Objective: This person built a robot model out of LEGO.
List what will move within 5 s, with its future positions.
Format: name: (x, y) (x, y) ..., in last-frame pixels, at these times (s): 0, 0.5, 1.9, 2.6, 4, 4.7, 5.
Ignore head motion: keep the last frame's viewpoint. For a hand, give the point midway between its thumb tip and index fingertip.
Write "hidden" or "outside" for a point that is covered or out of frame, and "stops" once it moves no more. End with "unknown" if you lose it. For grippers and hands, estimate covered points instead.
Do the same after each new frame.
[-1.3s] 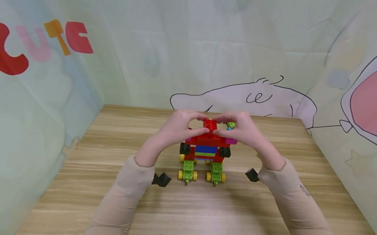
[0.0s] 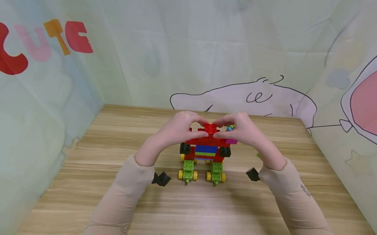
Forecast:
right hand: (206, 130) (206, 130) (205, 130) (207, 128) (256, 137) (256, 148) (255, 152)

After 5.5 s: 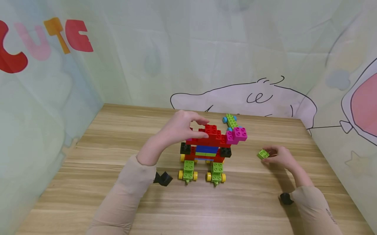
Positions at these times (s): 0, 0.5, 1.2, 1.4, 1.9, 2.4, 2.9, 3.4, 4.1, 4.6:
small lime green square brick: (263, 154) (263, 154) (263, 139) (261, 129) (250, 108) (230, 104) (218, 115) (214, 119) (213, 123) (212, 125)
left hand: (201, 129) (201, 129) (202, 129) (201, 129) (201, 127) (204, 115) (206, 114) (205, 118) (204, 123) (203, 125)
right hand: (254, 154) (254, 154) (254, 139) (252, 129) (242, 108) (223, 105) (212, 115) (208, 118) (207, 124) (206, 125)

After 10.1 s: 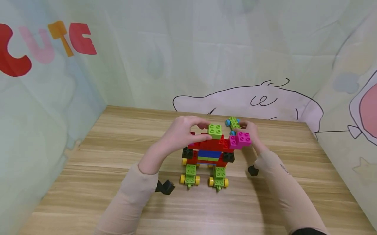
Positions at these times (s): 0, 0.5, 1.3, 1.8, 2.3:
green car base with blue wheels: (235, 125) (235, 125) (236, 125) (242, 121) (250, 106)
right hand: (229, 126) (229, 126) (228, 126) (235, 122) (243, 106)

